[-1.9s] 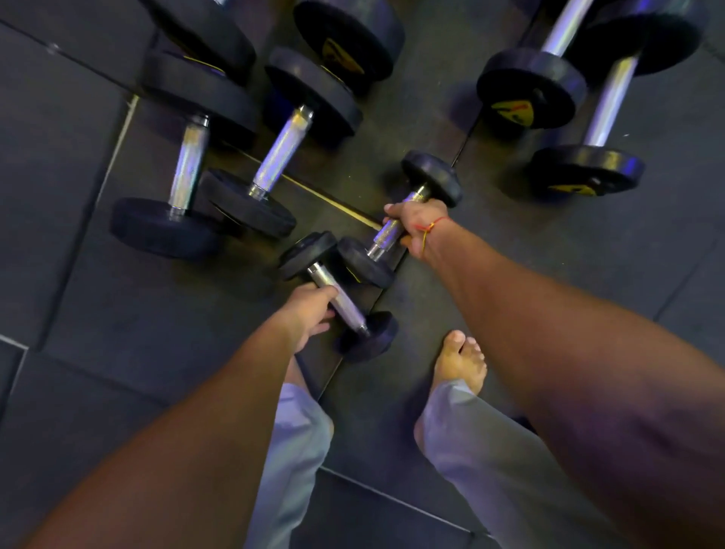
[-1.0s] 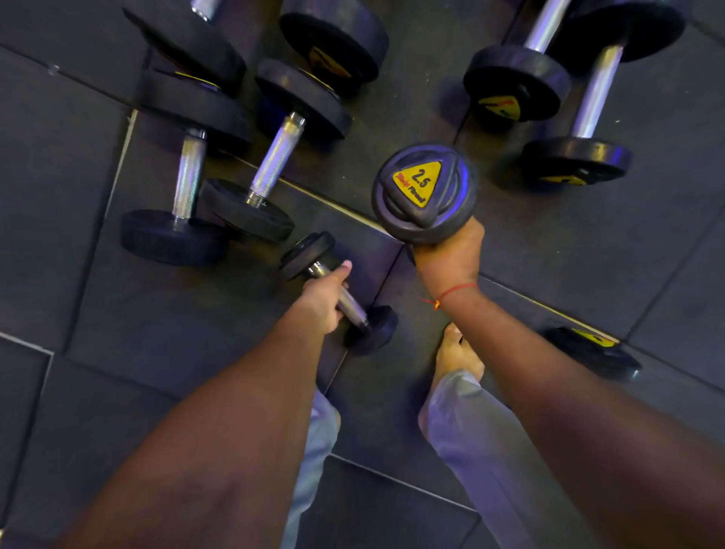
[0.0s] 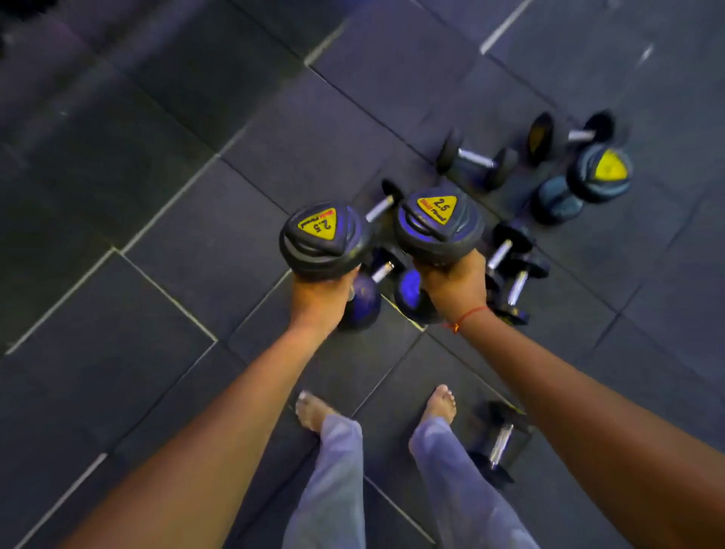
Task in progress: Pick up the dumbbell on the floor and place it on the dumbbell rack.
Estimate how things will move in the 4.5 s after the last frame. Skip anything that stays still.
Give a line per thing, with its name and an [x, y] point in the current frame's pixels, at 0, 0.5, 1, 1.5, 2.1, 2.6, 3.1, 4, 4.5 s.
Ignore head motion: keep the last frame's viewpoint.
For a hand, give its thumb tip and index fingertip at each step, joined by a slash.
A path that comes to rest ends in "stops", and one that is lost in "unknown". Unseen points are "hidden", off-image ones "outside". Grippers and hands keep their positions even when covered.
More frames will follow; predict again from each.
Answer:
small black 2.5 dumbbell: [433, 251] outside hidden outside outside outside outside hidden hidden
small black 2.5 dumbbell: [335, 263] outside hidden hidden outside outside outside hidden hidden
left hand: [358, 263]/[351, 273] outside unknown
right hand: [418, 257]/[429, 244] outside unknown

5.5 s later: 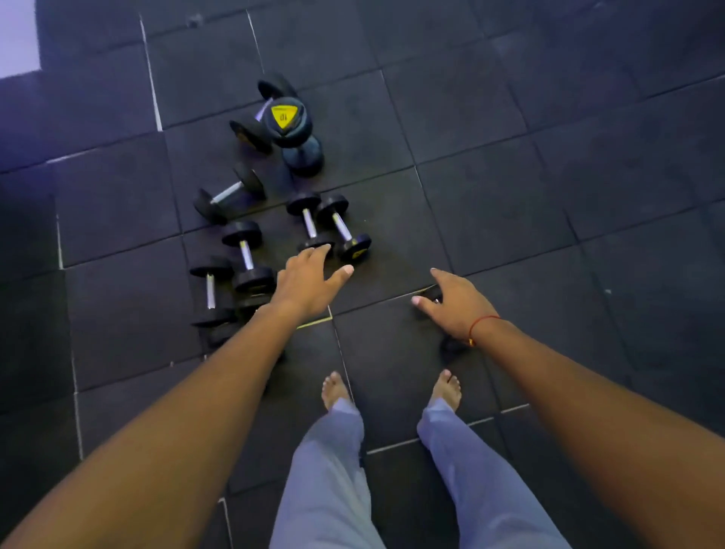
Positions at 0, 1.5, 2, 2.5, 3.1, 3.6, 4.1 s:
black 5 dumbbell: [442, 323] [411, 280] [397, 240] [386, 208] [388, 206] [369, 179] [339, 134]
black 5 dumbbell: [342, 226] [342, 226] [342, 226] [342, 226] [343, 225] [317, 206] [271, 175]
left hand: [350, 266]/[326, 244] [353, 260]/[341, 259] [343, 197]/[329, 205] [340, 211]/[331, 222] [350, 217]/[342, 223] unknown
right hand: [413, 298]/[434, 270] [402, 287]/[405, 277] unknown

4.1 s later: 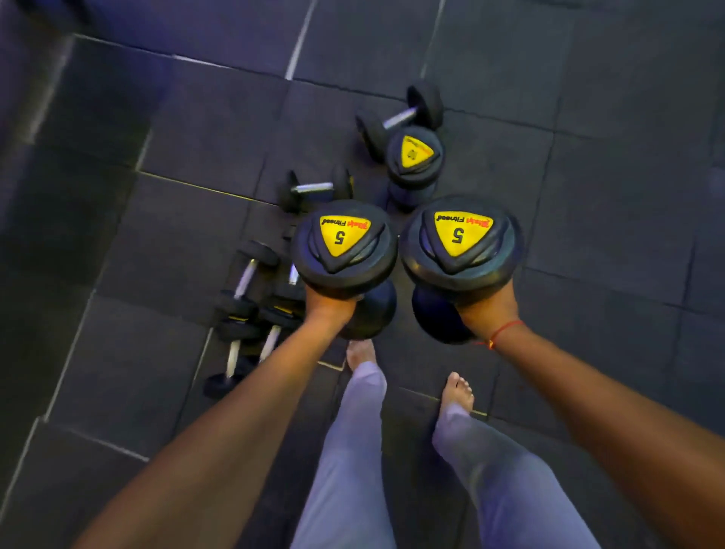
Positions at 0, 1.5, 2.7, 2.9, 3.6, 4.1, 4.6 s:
black 5 dumbbell: [457, 266] outside outside outside outside outside hidden
black 5 dumbbell: [349, 266] outside outside outside outside outside hidden
left hand: [357, 277]/[334, 256] outside outside outside outside unknown
right hand: [453, 298]/[473, 276] outside outside outside outside unknown

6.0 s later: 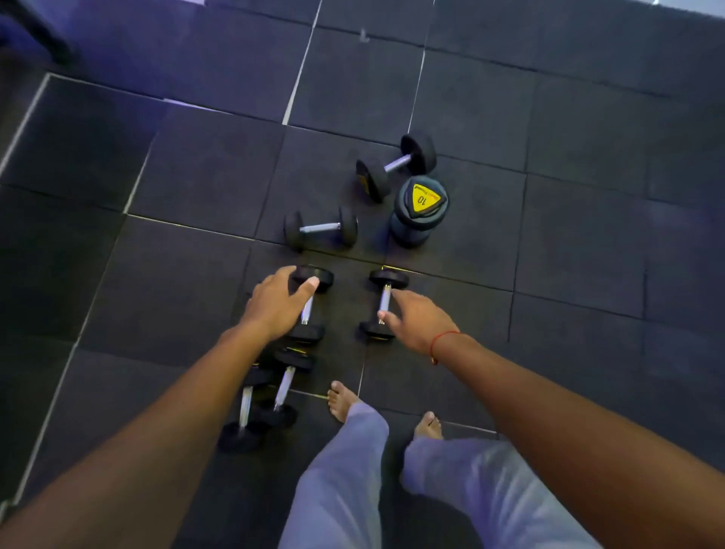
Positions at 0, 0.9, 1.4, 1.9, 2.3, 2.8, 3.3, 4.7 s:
black 5 dumbbell: [384, 302] [383, 303] [375, 310] [324, 325] [346, 351] [357, 341] [370, 324] hidden
left hand: [315, 279]/[294, 268] [342, 294]/[336, 300] [327, 306]/[324, 310] [299, 371]/[293, 375] [285, 376]/[274, 377] [297, 382]/[291, 376] [303, 392]/[294, 390] unknown
right hand: [381, 312]/[393, 304] [373, 300]/[377, 296] [406, 311]/[412, 310] [353, 354]/[351, 351] [397, 329]/[402, 336] [371, 320]/[376, 309] [396, 337]/[410, 330] unknown

